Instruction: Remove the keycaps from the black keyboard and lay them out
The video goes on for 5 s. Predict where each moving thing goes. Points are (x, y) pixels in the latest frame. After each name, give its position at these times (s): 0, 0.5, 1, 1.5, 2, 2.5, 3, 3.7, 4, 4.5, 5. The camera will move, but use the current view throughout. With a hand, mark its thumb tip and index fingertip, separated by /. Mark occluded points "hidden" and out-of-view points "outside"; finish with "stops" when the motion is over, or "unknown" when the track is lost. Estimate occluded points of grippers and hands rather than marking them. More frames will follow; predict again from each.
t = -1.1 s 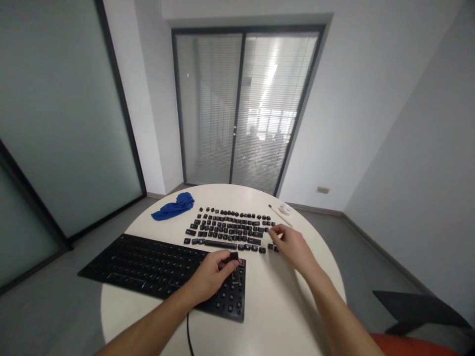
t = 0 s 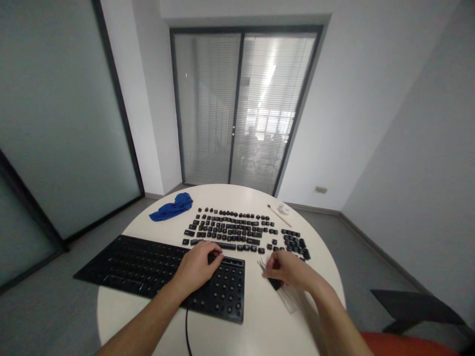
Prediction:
black keyboard: (168, 274) (170, 276) (175, 282) (180, 275) (186, 273) (185, 284) (185, 284) (185, 291) (195, 291) (206, 296) (209, 296)
wire keycap puller with black handle: (275, 283) (274, 283) (265, 273) (265, 273) (265, 273) (265, 273) (265, 273) (265, 273) (265, 273) hidden hidden
white toothbrush: (280, 216) (280, 216) (280, 216) (280, 216) (273, 212) (261, 198) (190, 229) (191, 225) (199, 230) (197, 263) (184, 264)
left hand: (221, 255)/(223, 255) (227, 268)/(229, 262) (235, 275)/(238, 270) (235, 294)/(244, 273) (233, 292)/(243, 273) (235, 290)/(243, 272) (198, 230)/(204, 226) (189, 227)/(197, 223) (195, 232)/(204, 227) (187, 268)/(200, 265) (174, 266)/(188, 264)
right hand: (266, 274)/(270, 276) (265, 272)/(273, 279) (260, 247)/(265, 251) (279, 216)/(280, 215) (281, 216)/(281, 217) (266, 204)/(265, 205) (200, 241)/(194, 237) (191, 325)/(194, 259) (206, 322)/(205, 263) (219, 307)/(220, 265) (221, 302)/(224, 267)

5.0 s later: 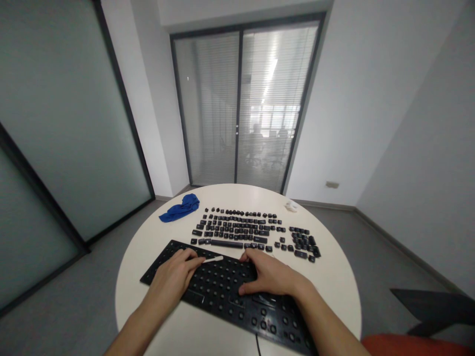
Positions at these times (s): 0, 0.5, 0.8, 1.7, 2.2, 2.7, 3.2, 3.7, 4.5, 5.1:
black keyboard: (230, 292) (230, 291) (230, 291) (229, 289) (229, 289) (231, 290) (237, 287) (254, 289) (247, 288) (247, 288)
wire keycap puller with black handle: hidden hidden hidden (288, 270) (288, 269) (295, 219) (293, 219) (291, 220) (287, 223) (287, 223)
white toothbrush: (204, 262) (209, 263) (197, 258) (200, 255) (199, 260) (202, 262) (208, 265) (218, 264) (229, 231) (218, 249)
left hand: (197, 264)/(209, 262) (202, 265)/(213, 264) (190, 261)/(200, 258) (196, 258)/(204, 256) (196, 262)/(202, 261) (199, 264)/(205, 265) (207, 281)/(212, 264) (217, 273)/(222, 265) (211, 226)/(214, 229) (185, 232)/(183, 240)
right hand: (243, 296)/(242, 264) (243, 296)/(242, 264) (243, 296)/(242, 264) (272, 256)/(272, 259) (290, 271)/(289, 273) (291, 219)/(290, 220) (293, 215)/(291, 216) (282, 209)/(282, 210) (235, 219)/(230, 225) (219, 254)/(211, 253)

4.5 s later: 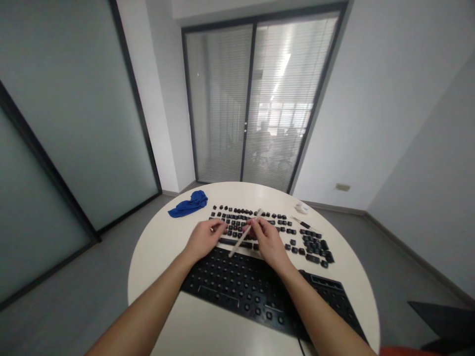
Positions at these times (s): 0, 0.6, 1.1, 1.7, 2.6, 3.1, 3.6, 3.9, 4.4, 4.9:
white toothbrush: (246, 232) (233, 249) (217, 251) (211, 252) (211, 262) (211, 264) (211, 265) (206, 253) (204, 257) (202, 262)
left hand: (225, 225)/(227, 228) (196, 229)/(194, 238) (193, 231)/(188, 241) (193, 236)/(191, 243) (193, 239)/(191, 245) (194, 238)/(191, 245) (195, 238)/(192, 245) (194, 234)/(193, 240) (192, 236)/(192, 242) (191, 245)/(192, 248)
right hand: (250, 220)/(244, 226) (232, 254)/(224, 253) (222, 255)/(217, 258) (216, 255)/(210, 251) (220, 265)/(212, 266) (219, 267)/(213, 268) (221, 268)/(211, 268) (216, 261)/(206, 258) (213, 261)/(206, 259) (210, 267)/(204, 265)

